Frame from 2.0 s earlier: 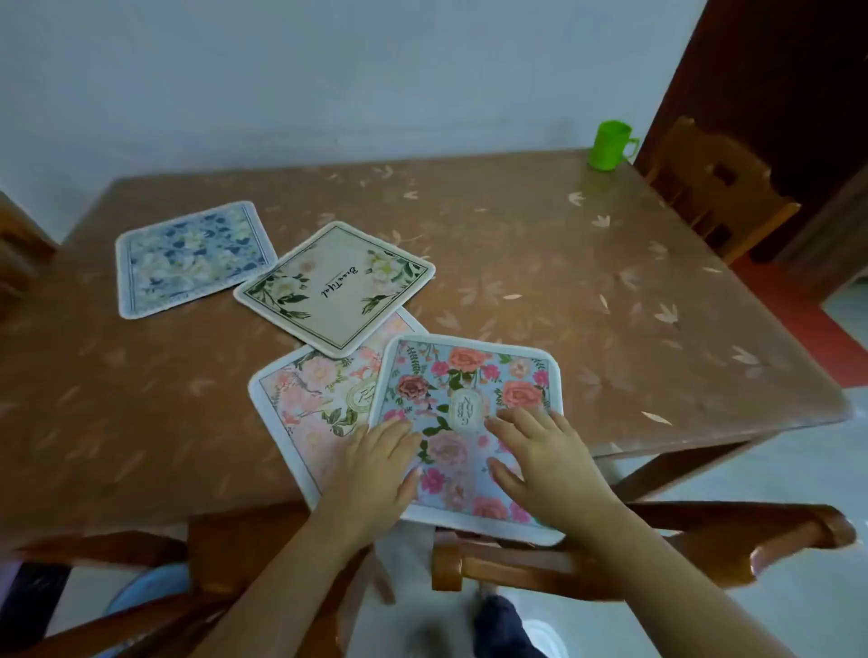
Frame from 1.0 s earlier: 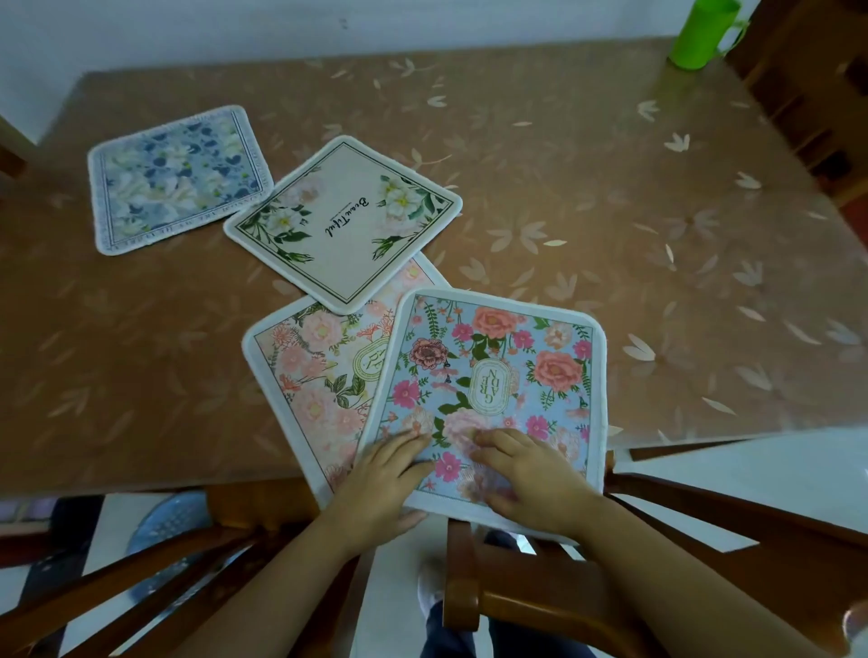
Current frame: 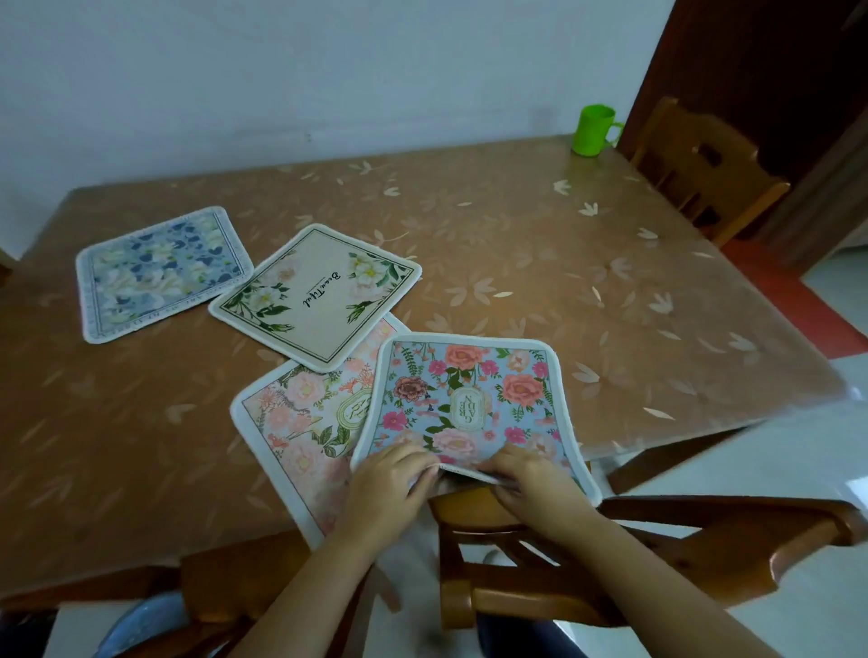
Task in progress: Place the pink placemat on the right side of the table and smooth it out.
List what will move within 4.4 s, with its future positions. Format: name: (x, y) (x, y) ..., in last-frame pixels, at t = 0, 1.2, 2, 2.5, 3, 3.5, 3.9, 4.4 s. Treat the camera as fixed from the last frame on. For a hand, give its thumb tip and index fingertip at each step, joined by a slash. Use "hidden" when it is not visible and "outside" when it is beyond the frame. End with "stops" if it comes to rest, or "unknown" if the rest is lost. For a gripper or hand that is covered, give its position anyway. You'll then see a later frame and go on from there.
blue placemat with pink roses: (467, 408) (554, 344) (595, 322) (596, 323) (581, 330) (580, 336) (573, 340) (639, 321)
left hand: (433, 466)/(437, 460) (590, 408)/(586, 400) (607, 393)/(611, 386) (650, 384)/(648, 373) (599, 390)/(603, 379) (606, 392)/(606, 380) (600, 408)/(603, 396) (621, 381)/(622, 372)
right hand: (490, 478)/(474, 460) (641, 377)/(633, 375) (676, 369)/(669, 362) (665, 373)/(663, 371) (642, 368)/(635, 361) (616, 381)/(616, 375) (634, 374)/(633, 368) (678, 364)/(684, 364)

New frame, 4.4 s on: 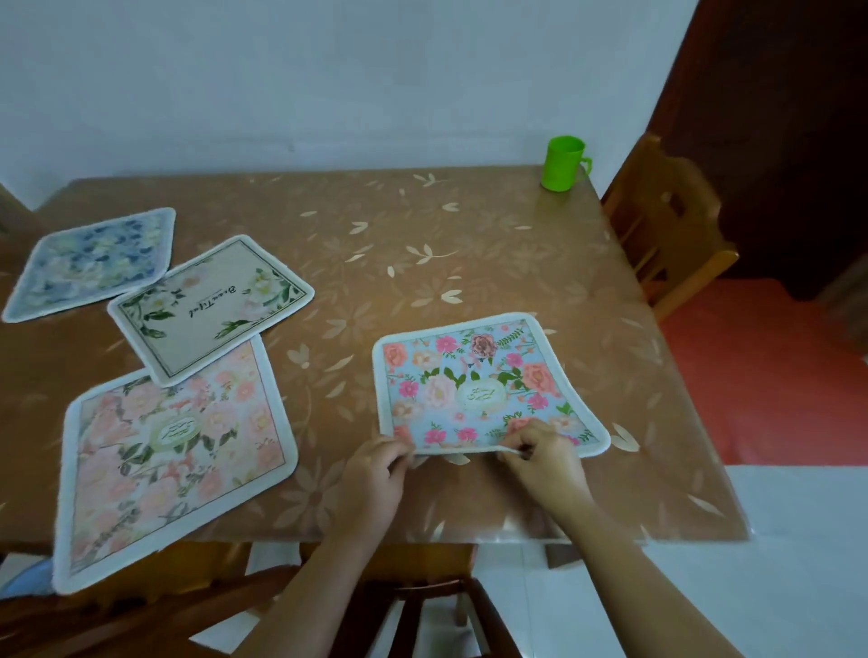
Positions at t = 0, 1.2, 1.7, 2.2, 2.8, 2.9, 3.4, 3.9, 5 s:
blue placemat with pink roses: (480, 393) (460, 405) (434, 413) (416, 419) (406, 423) (405, 422) (407, 419) (425, 387) (419, 401)
left hand: (408, 461)/(411, 451) (461, 477)/(468, 462) (386, 486)/(390, 469) (353, 499)/(353, 492) (365, 502)/(365, 488) (359, 497)/(362, 486) (368, 512)/(371, 503) (377, 472)/(380, 464) (358, 501)/(353, 494)
right hand: (499, 453)/(503, 456) (486, 476)/(488, 468) (447, 481)/(451, 476) (406, 494)/(413, 491) (408, 484)/(415, 482) (404, 483)/(411, 481) (457, 479)/(459, 473) (462, 455)/(470, 452) (466, 493)/(474, 489)

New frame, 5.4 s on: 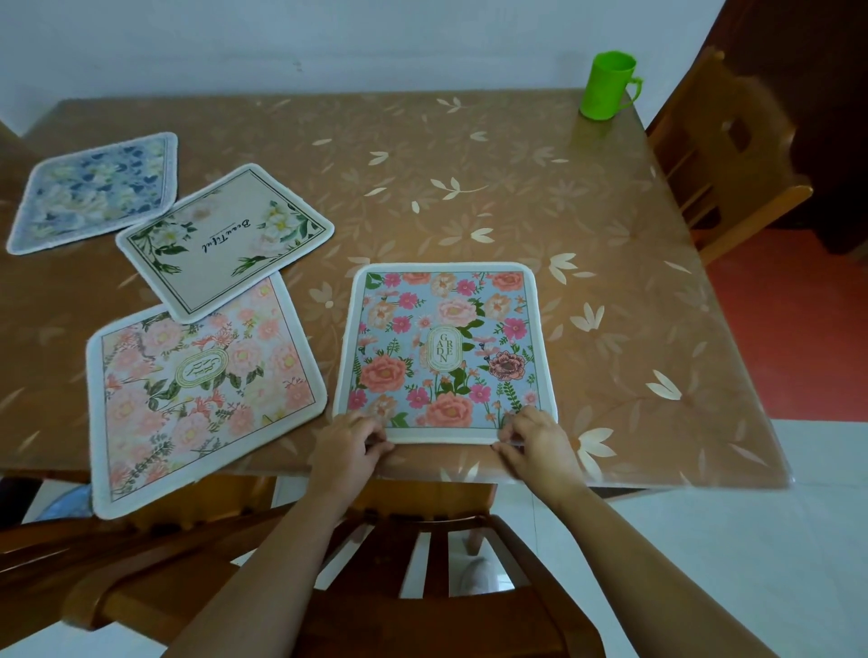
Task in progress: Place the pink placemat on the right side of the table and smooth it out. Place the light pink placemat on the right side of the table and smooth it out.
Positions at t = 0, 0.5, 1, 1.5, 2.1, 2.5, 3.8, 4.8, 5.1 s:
light pink floral placemat: (202, 368) (202, 368) (202, 368) (202, 368) (202, 368) (209, 369) (190, 371) (315, 361) (467, 416)
left hand: (389, 447)/(379, 442) (391, 449)/(379, 443) (387, 438)/(376, 423) (254, 405)/(240, 389) (146, 452)/(143, 436) (158, 478)/(160, 450) (128, 450)/(132, 449) (183, 379)/(195, 372) (369, 432)/(381, 429)
right hand: (497, 441)/(506, 438) (496, 443)/(505, 439) (489, 437)/(496, 426) (353, 398)/(357, 382) (191, 439)/(198, 422) (182, 474)/(199, 443) (181, 438)/(191, 430) (300, 401)/(298, 387) (507, 479)/(506, 471)

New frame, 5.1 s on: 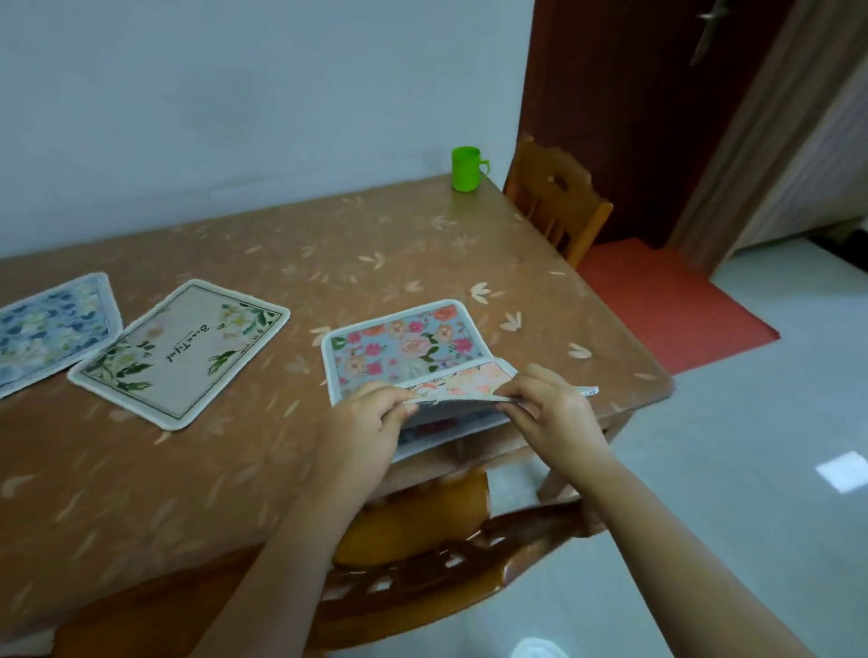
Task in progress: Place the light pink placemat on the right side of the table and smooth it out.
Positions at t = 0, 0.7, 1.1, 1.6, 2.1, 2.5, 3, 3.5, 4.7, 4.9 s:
light pink floral placemat: (458, 393) (687, 387) (766, 336) (778, 288) (728, 195) (646, 177) (560, 190) (458, 169) (431, 236) (431, 236)
left hand: (405, 403)/(412, 400) (685, 396)/(689, 394) (758, 318)/(768, 318) (771, 251)/(775, 251) (729, 165)/(737, 160) (651, 138)/(663, 130) (521, 141)/(526, 134) (447, 127)/(449, 121) (481, 233)/(478, 234) (491, 240)/(486, 239)
right hand: (502, 407)/(501, 399) (784, 415)/(780, 415) (842, 336)/(839, 337) (835, 254)/(836, 255) (777, 147)/(776, 147) (681, 120)/(683, 118) (540, 111)/(541, 110) (454, 110)/(454, 107) (479, 224)/(477, 227) (477, 222)/(478, 224)

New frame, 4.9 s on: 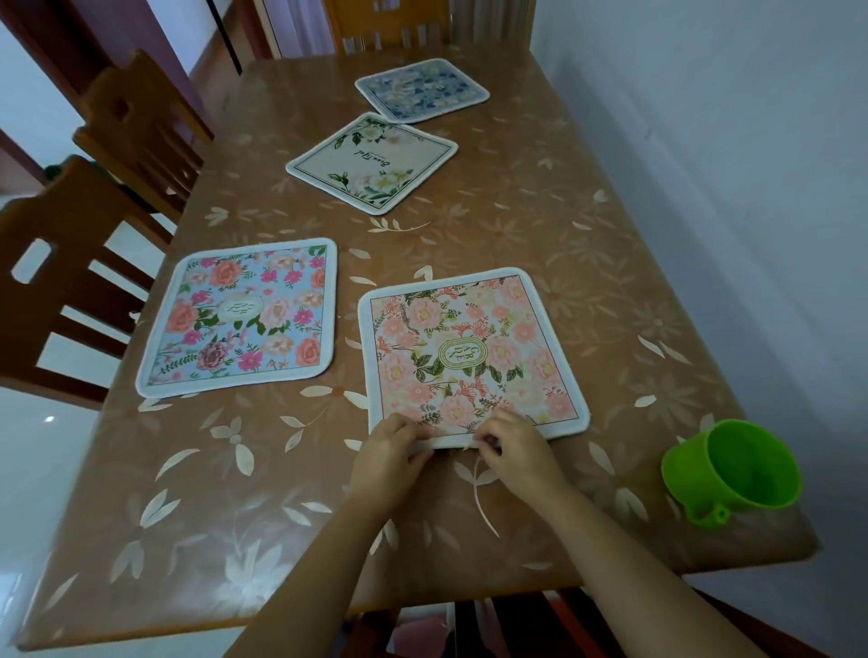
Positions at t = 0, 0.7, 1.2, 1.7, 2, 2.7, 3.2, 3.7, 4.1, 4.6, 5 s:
light pink floral placemat: (462, 353) (475, 356) (497, 352) (509, 351) (507, 352) (453, 376) (455, 381) (466, 405) (466, 417) (465, 423) (468, 425)
left hand: (424, 452)/(424, 438) (449, 459)/(453, 451) (505, 437)/(499, 435) (520, 427)/(523, 423) (488, 432)/(489, 425) (466, 482)/(462, 472) (436, 484)/(425, 476) (428, 529)/(424, 518) (434, 549)/(429, 542) (435, 562)/(431, 557) (435, 562)/(429, 558)
right hand: (479, 437)/(475, 438) (487, 442)/(485, 436) (518, 433)/(519, 431) (523, 426)/(526, 423) (533, 436)/(532, 433) (524, 487)/(527, 479) (538, 487)/(536, 483) (569, 512)/(562, 507) (573, 525)/(569, 520) (578, 532)/(573, 530) (579, 538)/(575, 535)

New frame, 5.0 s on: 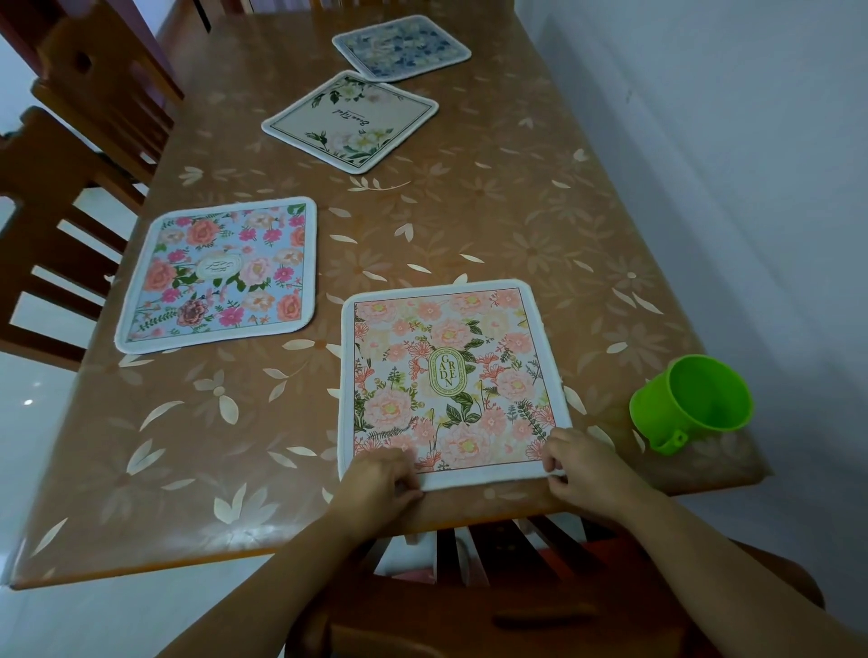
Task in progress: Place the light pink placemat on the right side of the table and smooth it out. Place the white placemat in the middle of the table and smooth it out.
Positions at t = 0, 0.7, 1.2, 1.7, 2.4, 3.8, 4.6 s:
left hand: (417, 496)/(411, 491) (417, 498)/(414, 476) (441, 482)/(437, 416) (446, 414)/(437, 347) (426, 389)/(407, 340) (199, 529)/(188, 482) outside
right hand: (552, 469)/(548, 467) (547, 471)/(546, 463) (478, 484)/(470, 406) (462, 432)/(455, 366) (477, 371)/(483, 326) (255, 468)/(267, 422) outside

